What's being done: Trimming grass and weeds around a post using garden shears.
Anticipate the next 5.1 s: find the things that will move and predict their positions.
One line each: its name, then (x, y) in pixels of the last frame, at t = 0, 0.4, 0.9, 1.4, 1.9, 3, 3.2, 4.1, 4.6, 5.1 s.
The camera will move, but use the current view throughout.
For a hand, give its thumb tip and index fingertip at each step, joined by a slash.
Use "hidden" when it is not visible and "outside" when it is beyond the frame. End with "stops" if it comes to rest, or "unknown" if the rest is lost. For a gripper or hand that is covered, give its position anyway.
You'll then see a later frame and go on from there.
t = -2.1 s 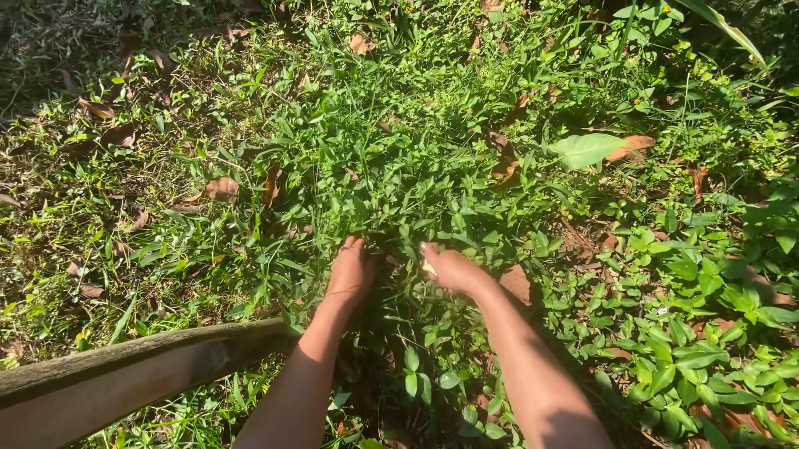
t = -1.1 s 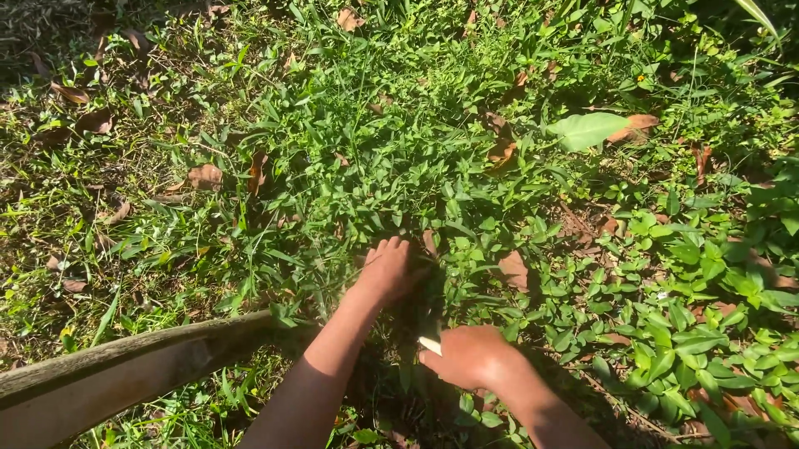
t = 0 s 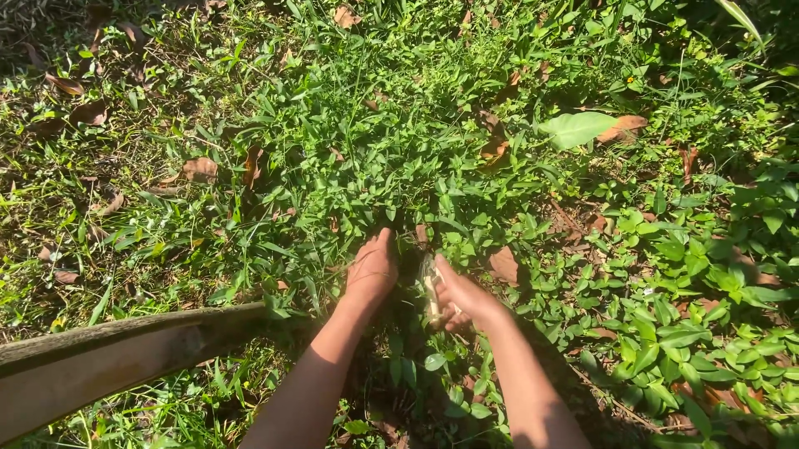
cream-handled garden shears: (431, 288) (437, 281) (431, 287) (447, 285) (450, 286) (415, 276) (427, 294) (410, 286) (423, 315) (423, 318)
left hand: (388, 255)/(387, 233) (390, 259)/(384, 234) (393, 250)/(388, 246) (391, 275)/(396, 265) (319, 257)/(308, 237) (366, 278)/(363, 283) (363, 271)/(362, 272) (366, 278)/(373, 271) (367, 279)/(369, 274) (347, 264)/(348, 263)
right hand: (437, 259)/(432, 305) (441, 256)/(440, 299) (436, 259)/(437, 301) (446, 269)/(453, 310) (457, 275)/(451, 308) (416, 256)/(413, 292) (433, 272)/(431, 313) (408, 256)/(405, 302) (424, 293)/(426, 348) (420, 288)/(424, 335)

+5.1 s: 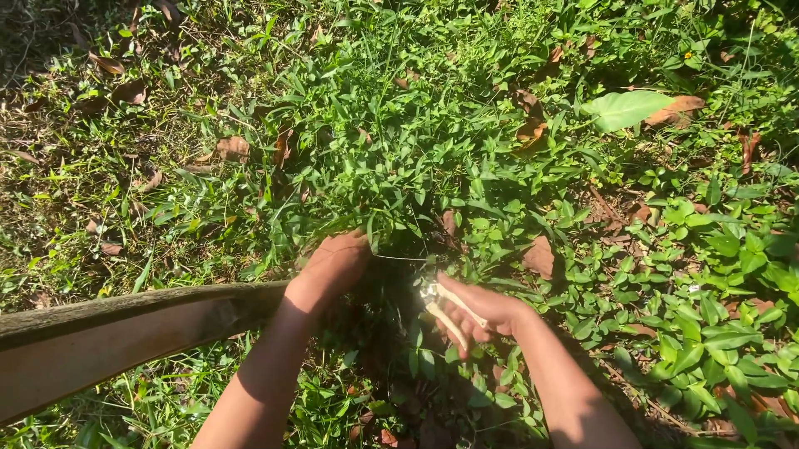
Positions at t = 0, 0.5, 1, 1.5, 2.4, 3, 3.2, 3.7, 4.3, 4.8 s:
cream-handled garden shears: (441, 302) (423, 300) (403, 311) (403, 298) (512, 283) (431, 262) (418, 257) (413, 248) (412, 236) (398, 239)
left hand: (366, 244)/(368, 243) (345, 247)/(347, 245) (341, 249)/(346, 244) (336, 254)/(347, 244) (432, 276)/(441, 254) (361, 215)/(359, 216) (361, 216)/(364, 216) (362, 223)/(363, 212) (354, 216)/(355, 212) (362, 239)/(363, 238)
right hand: (440, 272)/(441, 319) (417, 274)/(418, 303) (396, 280)/(400, 308) (404, 269)/(401, 278) (511, 257)/(516, 298) (440, 248)/(422, 274) (420, 232)/(410, 268) (411, 220)/(410, 267) (409, 206)/(412, 257) (399, 214)/(396, 248)

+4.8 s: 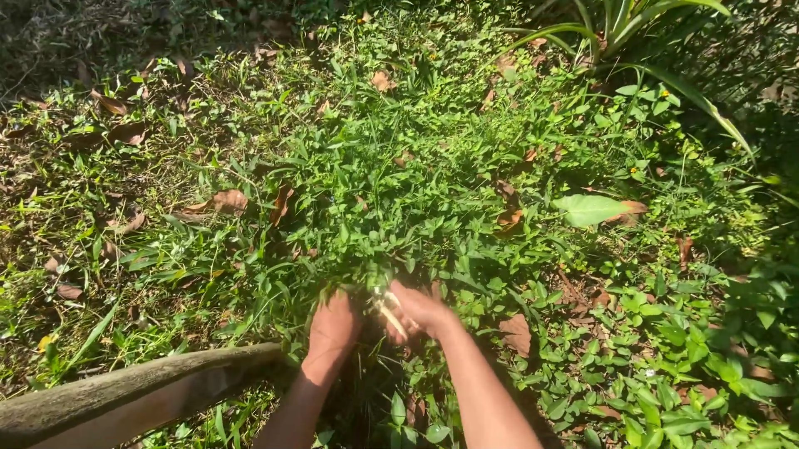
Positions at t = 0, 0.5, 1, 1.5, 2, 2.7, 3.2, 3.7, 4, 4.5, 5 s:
cream-handled garden shears: (387, 308) (374, 320) (461, 317) (416, 343) (403, 347) (390, 349) (380, 341) (377, 320) (384, 336) (379, 330) (373, 311)
left hand: (351, 304)/(352, 303) (345, 307)/(347, 296) (374, 340)/(364, 336) (361, 304)/(355, 300) (348, 294)/(349, 292) (353, 304)/(351, 301) (358, 308)/(353, 308) (350, 295)/(350, 296) (346, 293)/(347, 295) (327, 291)/(323, 291) (319, 296)/(317, 298)
right hand: (391, 283)/(383, 316) (378, 291)/(376, 313) (462, 301)/(470, 342) (421, 318)/(415, 365) (399, 310)/(397, 347) (389, 312)/(389, 331) (379, 306)/(381, 319) (375, 291)/(368, 299) (386, 300)/(383, 328) (378, 300)/(374, 329) (378, 280)/(370, 314)

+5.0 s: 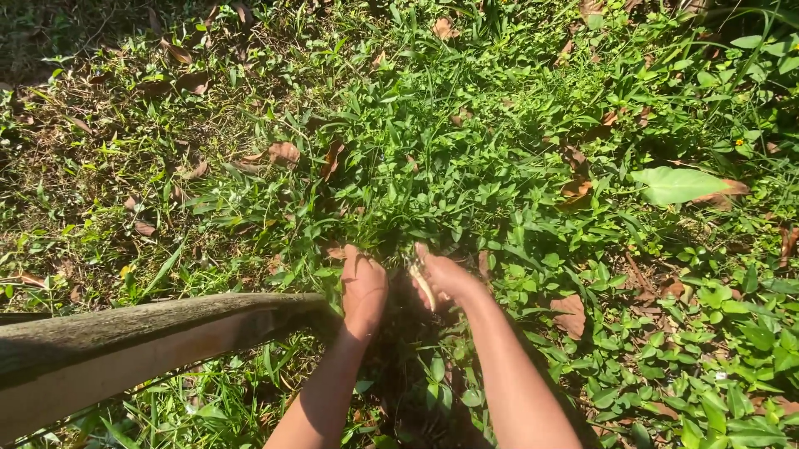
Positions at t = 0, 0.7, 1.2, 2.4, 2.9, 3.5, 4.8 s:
cream-handled garden shears: (418, 277) (497, 270) (488, 271) (450, 262) (415, 243) (387, 260) (394, 252)
left hand: (366, 258)/(364, 260) (395, 370)/(399, 345) (427, 262)/(401, 226) (459, 290)/(458, 283) (385, 267)/(345, 241) (345, 271)/(336, 268) (359, 277)/(353, 280)
right hand: (424, 246)/(416, 279) (504, 248)/(494, 290) (495, 249)/(482, 288) (419, 246)/(455, 274) (398, 229)/(424, 254) (364, 230)/(386, 266) (379, 233)/(409, 262)

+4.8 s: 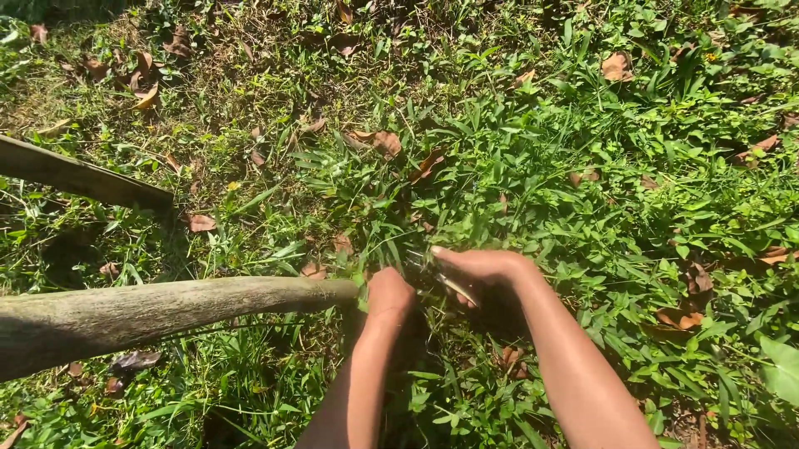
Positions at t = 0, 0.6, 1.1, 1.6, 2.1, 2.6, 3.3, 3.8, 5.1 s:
cream-handled garden shears: (443, 276) (454, 260) (483, 286) (431, 302) (457, 293) (438, 297) (420, 291) (414, 286) (434, 278)
left hand: (404, 282)/(399, 281) (453, 419)/(447, 411) (418, 288)/(396, 284) (398, 296)/(392, 288) (391, 308)/(388, 293) (394, 322)/(395, 312) (392, 319)/(394, 314) (399, 327)/(393, 318) (427, 347)/(427, 335)
right hand: (435, 251)/(455, 292) (447, 231)/(450, 268) (468, 255)/(490, 300) (424, 264)/(427, 297) (441, 262)/(457, 308) (418, 269)/(439, 313) (400, 274)/(427, 291) (394, 276)/(429, 289) (409, 269)/(450, 286)

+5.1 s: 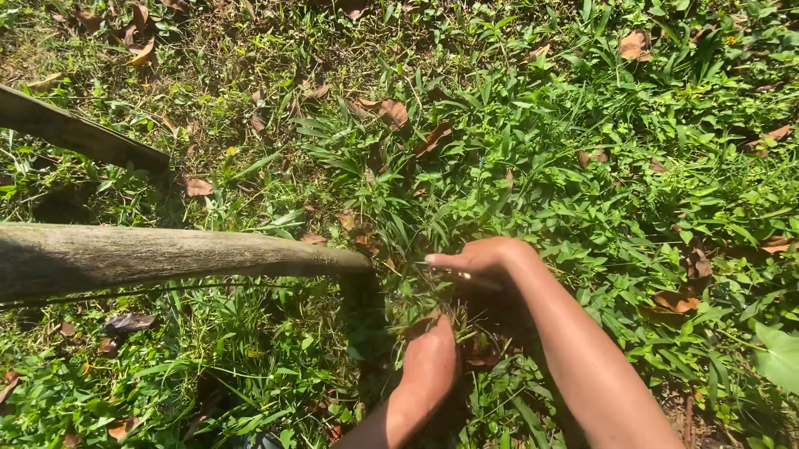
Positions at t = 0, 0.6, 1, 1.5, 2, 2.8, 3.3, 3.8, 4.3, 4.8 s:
cream-handled garden shears: (454, 274) (471, 280) (471, 296) (449, 330) (463, 349) (443, 329) (434, 347) (473, 361) (461, 355) (481, 291)
clump of grass with roots: (432, 317) (389, 317) (420, 310) (422, 311) (406, 316) (404, 312) (396, 312) (404, 316) (404, 311) hidden
left hand: (445, 345)/(445, 333) (374, 316)/(363, 319) (419, 345)/(397, 319) (416, 321)/(406, 311) (386, 326)/(389, 313) (396, 323)/(398, 313) (389, 325)/(386, 324) (389, 330)/(382, 328) (387, 321)/(387, 315) (240, 340)/(233, 321)
right hand: (429, 265)/(470, 283) (459, 266)/(496, 290) (460, 281)/(493, 321) (440, 296)/(455, 352) (450, 310)/(476, 375) (433, 297)/(442, 345) (420, 310)/(434, 360) (452, 316)/(484, 387) (445, 317)/(464, 382) (461, 255)/(480, 308)

